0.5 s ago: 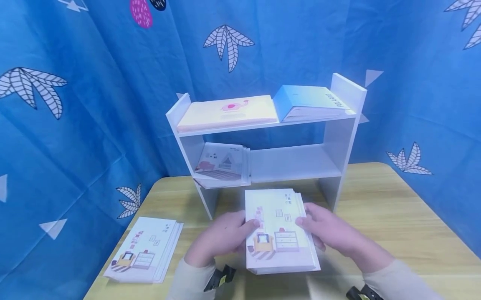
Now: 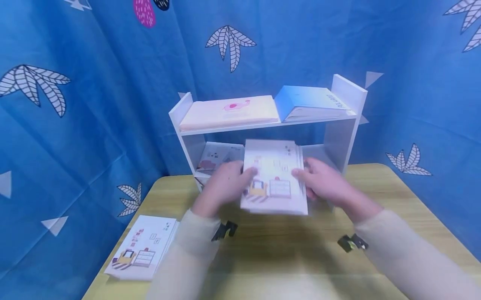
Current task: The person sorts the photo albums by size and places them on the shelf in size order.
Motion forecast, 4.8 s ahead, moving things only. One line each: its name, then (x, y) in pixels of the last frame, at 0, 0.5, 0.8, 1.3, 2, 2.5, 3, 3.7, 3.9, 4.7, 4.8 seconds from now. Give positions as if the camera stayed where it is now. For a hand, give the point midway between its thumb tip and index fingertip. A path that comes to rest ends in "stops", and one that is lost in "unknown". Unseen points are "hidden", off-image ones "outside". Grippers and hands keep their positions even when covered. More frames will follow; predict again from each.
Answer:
stack of white illustrated photo albums: (274, 177) (271, 156) (272, 158) (271, 159) stops
left hand: (251, 171) (250, 153) (251, 156) (251, 157) (250, 154) (247, 150) (249, 154) (249, 162) (248, 166) (216, 187) (205, 189)
right hand: (289, 169) (282, 152) (282, 155) (281, 151) (279, 154) (283, 151) (283, 157) (287, 164) (292, 169) (294, 203) (292, 205)

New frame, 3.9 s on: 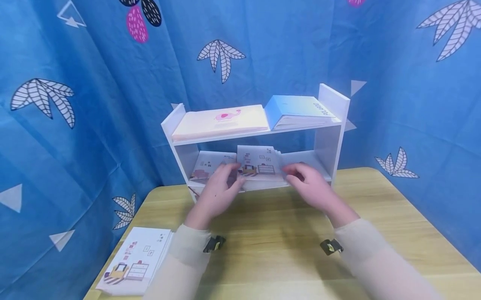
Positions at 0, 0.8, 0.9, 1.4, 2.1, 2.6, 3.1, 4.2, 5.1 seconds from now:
stack of white illustrated photo albums: (135, 260) (135, 260) (135, 260) (135, 260) (162, 253) (185, 253) (197, 253) (243, 250) (270, 241)
left hand: (239, 172) (208, 193) (197, 195) (148, 216) (143, 236) (167, 234) (177, 237) (229, 239) (249, 225)
right hand: (281, 173) (284, 207) (283, 209) (284, 211) (286, 220) (276, 228) (268, 235) (260, 245) (289, 228)

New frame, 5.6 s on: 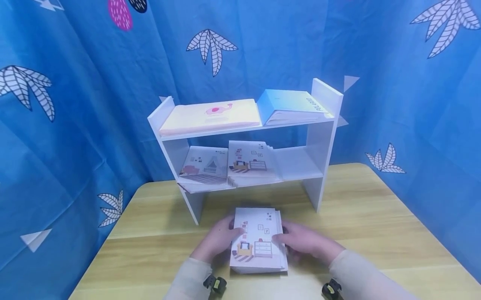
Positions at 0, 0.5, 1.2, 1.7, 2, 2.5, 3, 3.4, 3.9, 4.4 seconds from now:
stack of white illustrated photo albums: (258, 240) (259, 240) (269, 234) (274, 222) (275, 196) (275, 154) (292, 147) (291, 154) stops
left hand: (237, 222) (241, 230) (247, 225) (252, 214) (257, 191) (254, 147) (274, 139) (274, 144) (277, 149) (277, 154)
right hand: (270, 234) (268, 234) (279, 224) (288, 208) (290, 187) (305, 157) (306, 160) (304, 173) (303, 180) (304, 181)

